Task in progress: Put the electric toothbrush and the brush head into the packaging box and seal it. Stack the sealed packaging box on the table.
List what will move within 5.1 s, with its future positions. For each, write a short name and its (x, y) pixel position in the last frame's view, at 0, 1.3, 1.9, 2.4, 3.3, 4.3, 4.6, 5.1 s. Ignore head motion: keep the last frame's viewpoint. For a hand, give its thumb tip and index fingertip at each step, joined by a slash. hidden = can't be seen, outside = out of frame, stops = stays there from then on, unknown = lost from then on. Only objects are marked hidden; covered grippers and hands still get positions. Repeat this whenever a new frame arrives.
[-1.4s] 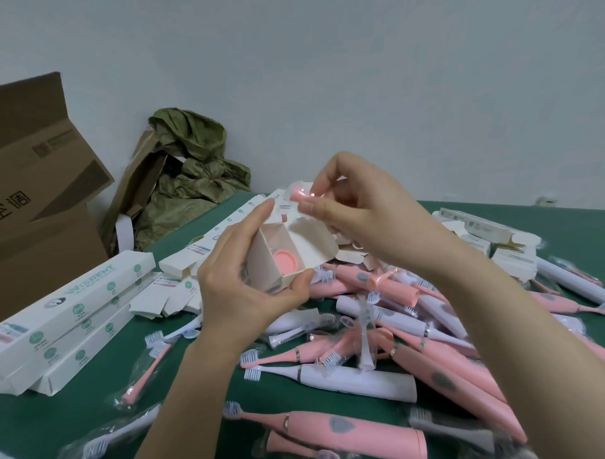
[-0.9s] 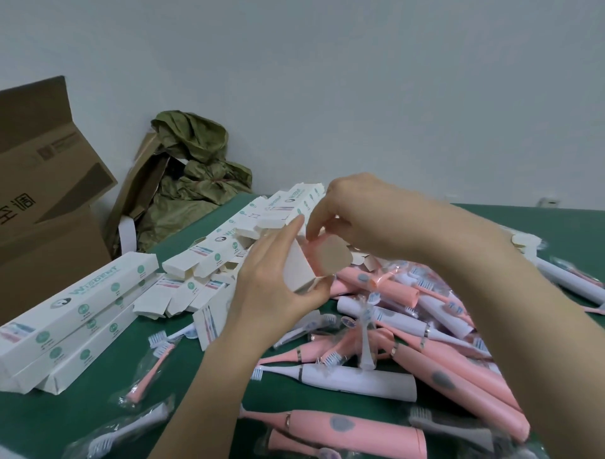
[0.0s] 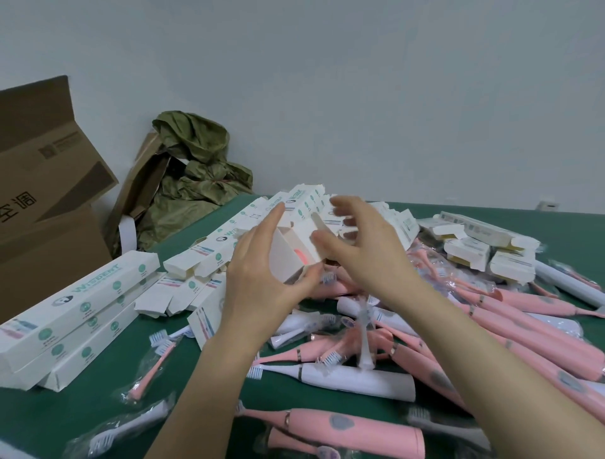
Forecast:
white toothbrush packaging box: (257, 276) (274, 278) (131, 194) (74, 287) (97, 238) stops
white toothbrush packaging box: (299, 202) (299, 202) (299, 202) (299, 202) (274, 183) (346, 176) (339, 179) (345, 180)
left hand: (320, 263)/(284, 198) (323, 274)/(305, 221) (217, 190)/(210, 158) (121, 284)/(92, 278) (289, 197)/(255, 160) (382, 192)/(370, 142) (360, 207)/(352, 160) (371, 203)/(369, 152)
right hand: (317, 230)/(319, 208) (331, 231)/(323, 208) (328, 267)/(316, 261) (320, 278)/(308, 272) (331, 271)/(320, 264) (366, 146)/(348, 131) (369, 150)/(360, 123) (375, 156)/(367, 127)

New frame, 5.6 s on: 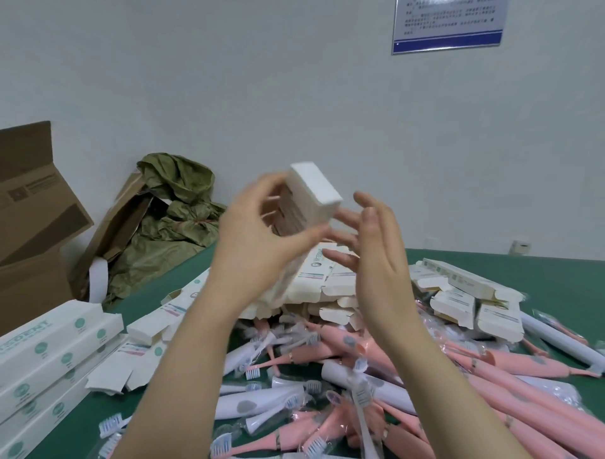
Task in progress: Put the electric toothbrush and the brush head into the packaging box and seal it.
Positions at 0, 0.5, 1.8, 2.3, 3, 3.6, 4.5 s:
white toothbrush packaging box: (298, 222) (219, 253) (276, 302) (290, 288) (223, 285) (187, 318) (189, 329)
white electric toothbrush: (251, 403) (251, 403) (251, 403) (251, 403) (255, 397) (338, 250) hidden
left hand: (336, 236)/(311, 181) (176, 253)/(178, 204) (307, 293)/(303, 291) (315, 292)/(300, 256) (262, 277)/(236, 244) (262, 267)/(258, 230) (265, 289)/(255, 254)
right hand: (360, 208)/(342, 196) (290, 264)/(286, 284) (312, 257)/(307, 289) (328, 231)/(301, 262) (269, 398)/(288, 389) (364, 236)/(390, 214) (286, 283)/(263, 286)

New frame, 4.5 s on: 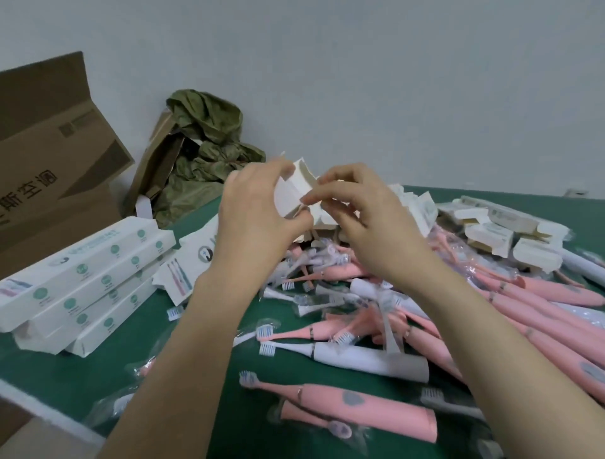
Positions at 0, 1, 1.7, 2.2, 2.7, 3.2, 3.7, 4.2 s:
white toothbrush packaging box: (236, 232) (267, 236) (260, 256) (259, 256) (263, 254) (266, 257) (270, 260) (271, 261)
wrapped white brush head: (312, 299) (327, 179) (320, 200) hidden hidden hidden hidden hidden
wrapped white brush head: hidden (337, 295) (337, 295) (337, 295) (331, 295) (354, 197) (340, 207) (338, 208)
left hand: (302, 205)/(292, 172) (314, 230)/(301, 190) (323, 246)/(306, 193) (315, 244)/(293, 184) (315, 243)/(291, 186) (317, 248)/(296, 189) (326, 253)/(305, 196) (323, 254)/(304, 196)
right hand: (323, 198)/(301, 200) (317, 186)/(324, 185) (302, 198)/(293, 208) (301, 212)/(286, 223) (345, 284)/(344, 285) (367, 217)/(358, 206) (349, 203)/(343, 200) (340, 203)/(333, 196)

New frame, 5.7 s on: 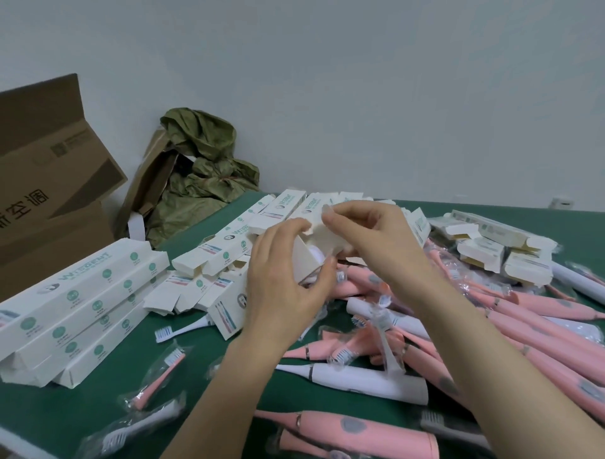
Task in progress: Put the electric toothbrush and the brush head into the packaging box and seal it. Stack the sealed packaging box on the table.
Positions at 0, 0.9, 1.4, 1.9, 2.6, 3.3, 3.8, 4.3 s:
white toothbrush packaging box: (269, 279) (282, 267) (282, 245) (38, 259) (67, 269) stops
white toothbrush packaging box: (208, 251) (208, 251) (208, 251) (208, 251) (222, 234) (240, 183) (330, 220) (322, 224)
left hand: (328, 255)/(307, 224) (313, 277)/(295, 227) (312, 260)/(289, 197) (119, 256)/(90, 232) (258, 225)/(237, 204) (326, 169)/(284, 132) (375, 231)/(354, 175) (363, 237)/(327, 180)
right hand: (322, 209)/(315, 223) (320, 228)/(313, 200) (348, 214)/(331, 197) (316, 247)/(309, 251) (327, 273)/(320, 279) (358, 192)/(345, 199) (374, 179)/(361, 161) (343, 199)/(330, 164)

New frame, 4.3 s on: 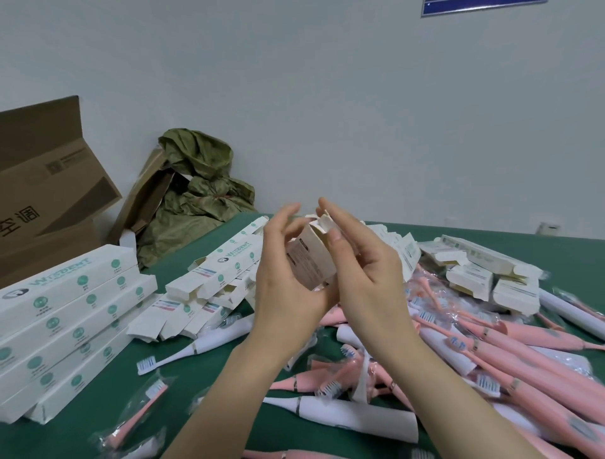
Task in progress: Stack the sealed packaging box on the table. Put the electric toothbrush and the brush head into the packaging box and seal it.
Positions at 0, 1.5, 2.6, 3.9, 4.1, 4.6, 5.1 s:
white toothbrush packaging box: (307, 257) (251, 236) (272, 290) (289, 275) (228, 256) (217, 301) (228, 298)
pink electric toothbrush: (333, 317) (333, 317) (333, 317) (333, 317) (333, 317) (311, 321) (323, 266)
left hand: (350, 267)/(315, 211) (284, 223)/(222, 191) (315, 290)/(305, 259) (317, 285)/(313, 252) (248, 239)/(245, 206) (245, 269)/(245, 238) (254, 258)/(249, 232)
right hand: (330, 230)/(317, 196) (343, 224)/(330, 224) (332, 227)/(324, 227) (344, 233)/(334, 236) (342, 261)/(332, 258) (310, 310)/(303, 300) (321, 266)/(318, 274)

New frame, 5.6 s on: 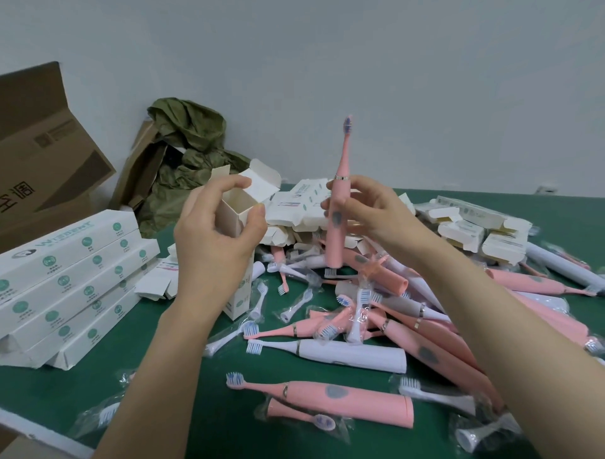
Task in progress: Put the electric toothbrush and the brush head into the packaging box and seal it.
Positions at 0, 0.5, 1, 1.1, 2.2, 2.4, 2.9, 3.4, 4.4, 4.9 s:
white toothbrush packaging box: (238, 238) (217, 225) (223, 245) (230, 245) (250, 223) (257, 228) (264, 246) (270, 249) (276, 239) (279, 239)
pink electric toothbrush: (338, 201) (360, 174) (351, 185) (351, 190) (270, 222) (274, 226) hidden hidden (291, 246) (294, 245)
wrapped pink brush head: hidden (376, 256) (376, 256) (376, 256) (373, 262) (370, 260) (296, 219) (293, 230) hidden hidden
wrapped pink brush head: (337, 324) (337, 324) (337, 324) (337, 324) (337, 324) (337, 324) (337, 324) (337, 324) (336, 323) (330, 268)
left hand: (259, 207)/(255, 182) (293, 192)/(281, 165) (278, 218)/(265, 192) (281, 217)/(267, 190) (280, 215)/(252, 186) (284, 221)/(258, 190) (303, 241)/(288, 208) (310, 250)/(294, 202) (308, 244)/(277, 201) (309, 246)/(279, 201)
right hand: (334, 196)/(325, 190) (355, 193)/(345, 183) (362, 200)/(342, 192) (365, 202)/(351, 191) (373, 257)/(353, 256) (373, 258)/(354, 262) (295, 218)/(292, 212) (297, 216)/(289, 219) (326, 312)/(319, 302) (321, 246)/(324, 255)

